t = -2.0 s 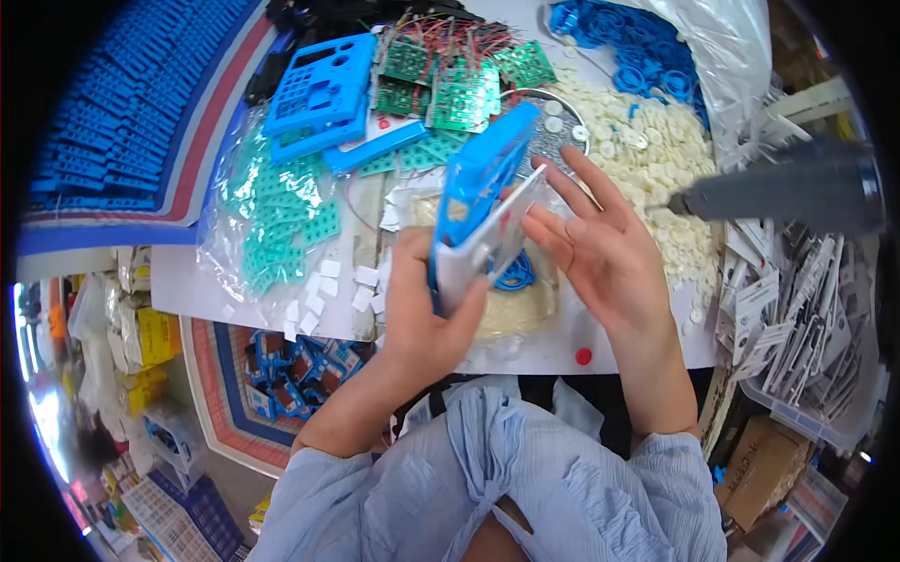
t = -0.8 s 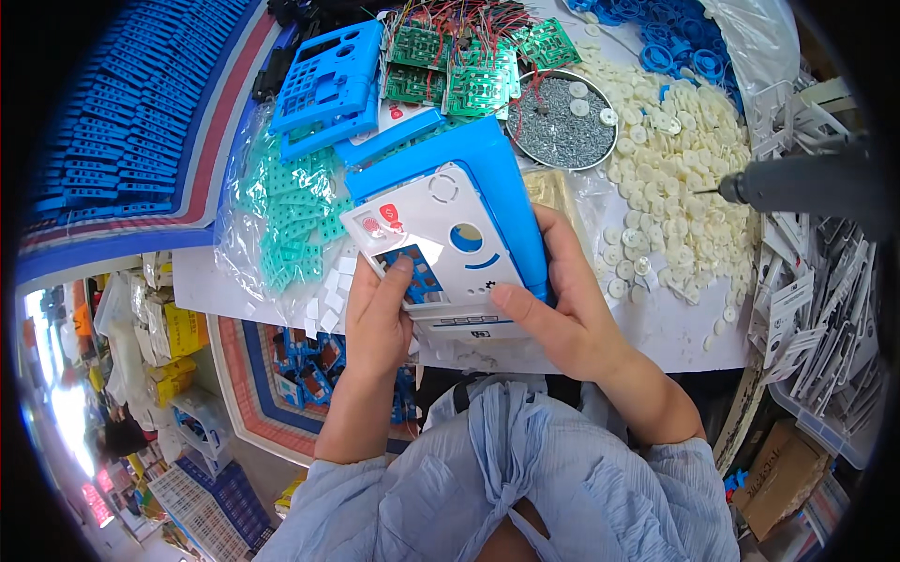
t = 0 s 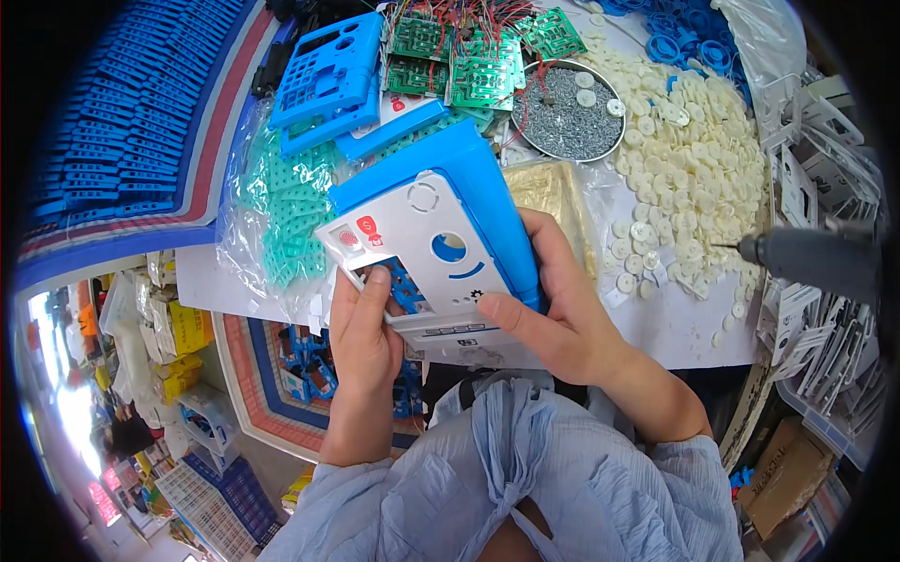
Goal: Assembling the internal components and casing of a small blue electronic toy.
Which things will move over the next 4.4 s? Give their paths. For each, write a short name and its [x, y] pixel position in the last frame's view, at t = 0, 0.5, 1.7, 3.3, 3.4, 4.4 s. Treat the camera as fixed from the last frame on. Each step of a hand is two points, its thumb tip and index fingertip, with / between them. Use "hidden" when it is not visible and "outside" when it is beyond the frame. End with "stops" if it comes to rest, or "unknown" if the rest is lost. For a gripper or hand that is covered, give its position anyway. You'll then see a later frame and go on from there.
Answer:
blue plastic toy casing: [447, 214] [440, 224] [533, 250] [509, 235] stops
small white plastic gear: hidden hidden hidden [573, 273] [563, 283] [549, 261]
left hand: [368, 265]/[380, 237] [362, 275]/[373, 242] [455, 269]/[473, 258] [562, 292]/[555, 289] [558, 296]/[549, 297] [522, 299]/[530, 261]
right hand: [481, 304]/[487, 218] [471, 314]/[476, 225] [589, 258]/[577, 214] [588, 269]/[578, 266] [579, 282]/[572, 271] [556, 260]/[571, 258]

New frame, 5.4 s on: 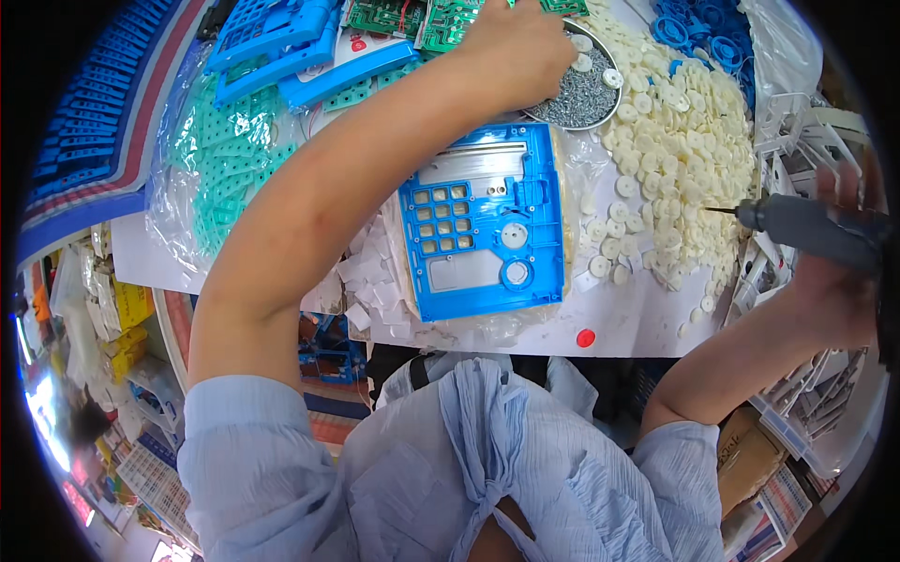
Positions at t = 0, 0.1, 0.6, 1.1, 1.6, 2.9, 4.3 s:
grey electric screwdriver: [802, 232] [801, 229] [780, 201] [747, 345] [735, 358] [720, 301] [818, 177]
left hand: [555, 74]/[551, 67] [554, 76]/[549, 73] [575, 72]/[558, 70] [539, 292]/[553, 286] [527, 297]/[539, 292] [485, 305]/[506, 253] [429, 59]/[416, 38]

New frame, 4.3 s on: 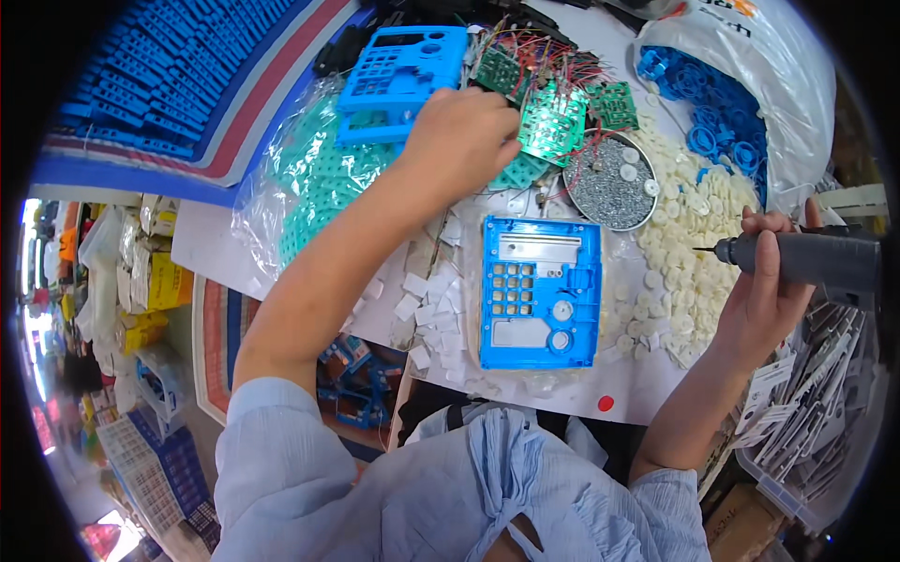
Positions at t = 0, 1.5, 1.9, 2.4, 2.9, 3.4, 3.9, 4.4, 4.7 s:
grey electric screwdriver: [804, 260] [816, 321] stops
green rubber keypad: hidden [462, 254] [532, 282] [514, 292] stops
brown-backed circuit board with wires: [553, 124] [553, 124] [553, 124] [553, 124] [559, 124] outside [415, 77] [487, 255] [510, 302]
left hand: [514, 155]/[507, 135] [422, 270]/[431, 246] [440, 321]/[449, 291] [470, 333]/[490, 320] [538, 149]/[540, 136] outside [394, 33]/[394, 52] [455, 290]/[447, 272] [457, 302]/[451, 237]
right hand: [767, 233]/[801, 199] [535, 230]/[491, 255] [530, 273]/[516, 247] [511, 284]/[498, 260] [541, 320]/[536, 297] [577, 318]/[573, 303] [542, 313]/[538, 300] [535, 312]/[517, 258] [555, 295]/[542, 272]

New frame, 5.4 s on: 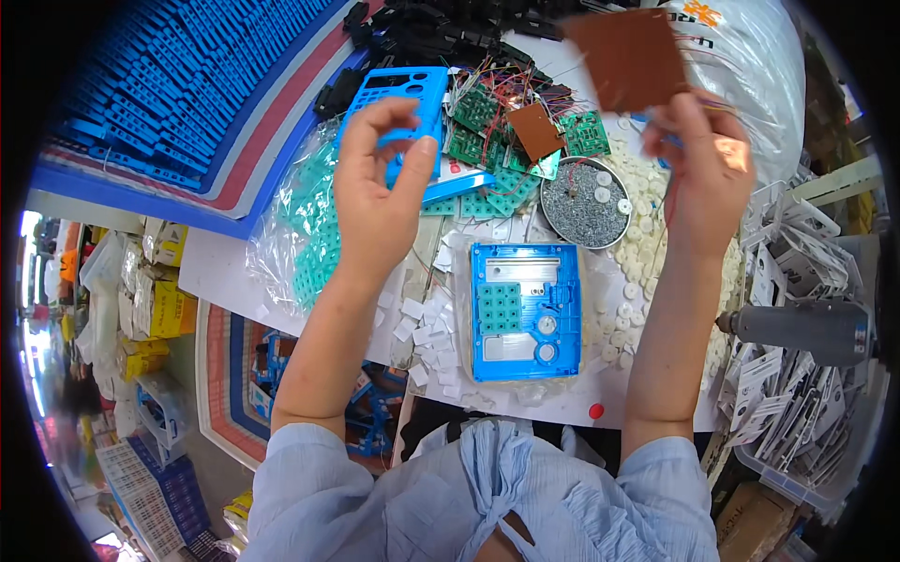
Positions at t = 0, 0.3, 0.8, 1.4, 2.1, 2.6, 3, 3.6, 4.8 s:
brown-backed circuit board with wires: [629, 59] [511, 198] [461, 238] [442, 256] [473, 293] [530, 413] [512, 311] [514, 306] [501, 306]
small white-backed square wired pad: hidden [638, 185] [523, 152] [589, 245] hidden hidden [515, 384] [524, 375] hidden
left hand: [433, 145]/[424, 109] [500, 216]/[517, 196] [441, 245]/[471, 221] [428, 275]/[460, 243] [463, 310]/[482, 278] [517, 431]/[525, 413] [494, 424]/[493, 350] [488, 425]/[498, 369] [563, 204]/[565, 197]
right hand: [679, 101]/[671, 89] [579, 182]/[560, 174] [520, 295]/[517, 294] [557, 248]/[543, 246] [557, 265]/[542, 284] [558, 415]/[554, 392] [536, 298]/[537, 292] [532, 289]/[533, 275] [490, 373]/[508, 325]

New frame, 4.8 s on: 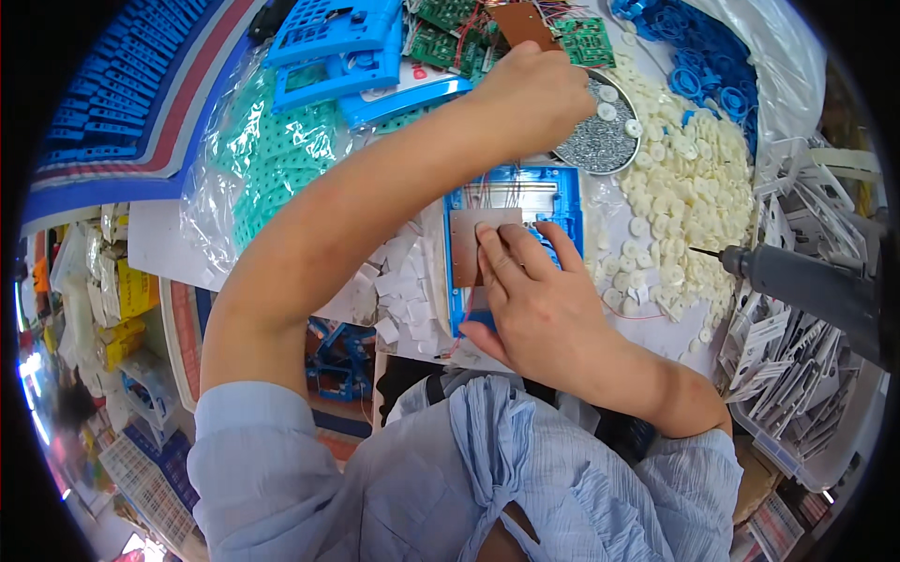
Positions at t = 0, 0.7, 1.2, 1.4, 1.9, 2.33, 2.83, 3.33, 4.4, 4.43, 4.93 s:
grey electric screwdriver: [807, 285] [807, 285] [807, 285] [807, 285] [755, 346] [738, 415] [739, 410] [702, 366] [645, 359] [646, 358] [704, 331]
left hand: [561, 123]/[563, 115] [588, 107]/[581, 109] [533, 142]/[526, 134] [585, 98]/[573, 95] [545, 304]/[547, 303] [510, 312]/[526, 320] [506, 319]/[516, 318] [472, 278]/[477, 272] [477, 270]/[473, 271] [478, 270]/[476, 271] [510, 279]/[508, 271]
right hand: [474, 328]/[494, 268] [488, 317]/[497, 249] [533, 342]/[538, 269] unknown

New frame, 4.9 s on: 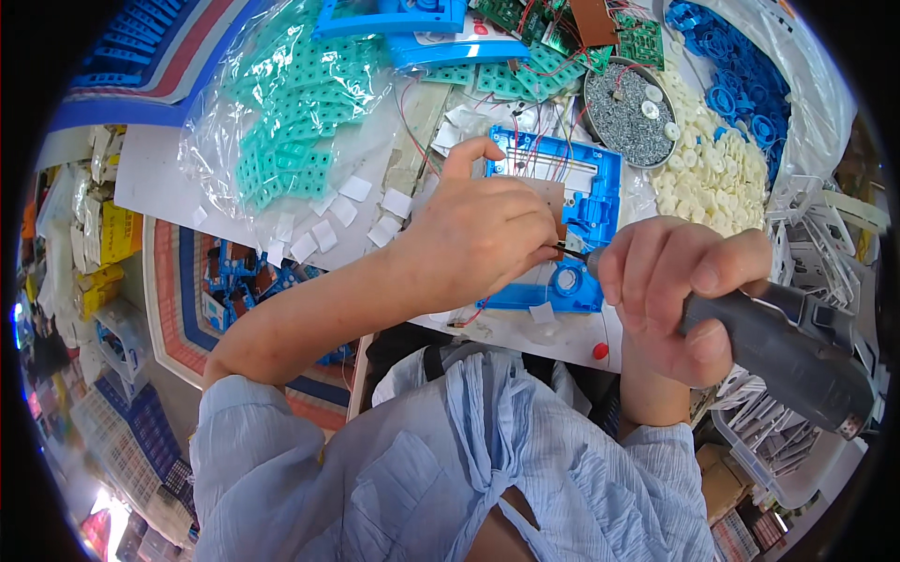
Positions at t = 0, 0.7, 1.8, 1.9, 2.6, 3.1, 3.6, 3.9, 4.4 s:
grey electric screwdriver: [745, 330] [736, 264] [726, 301] [720, 288] [688, 231] [799, 214] [821, 293] stops
small white-backed square wired pad: [541, 313] [541, 313] [541, 313] [541, 313] [541, 313] [541, 313] [541, 306] [558, 292] [536, 286]
left hand: [539, 253]/[540, 244] [518, 198]/[497, 195] [502, 237]/[498, 223] [502, 236]/[493, 216] [498, 256]/[485, 246] [462, 313]/[457, 308] [456, 320]/[458, 305] [467, 293]/[480, 257] [512, 290]/[498, 306]
right hand: [703, 357]/[711, 274] [668, 242]/[676, 187] [645, 330]/[644, 221] [630, 288]/[630, 195] [489, 212]/[525, 177] [831, 208]/[835, 144] [547, 315]/[555, 300] [556, 303]/[567, 293] [534, 304]/[552, 305]

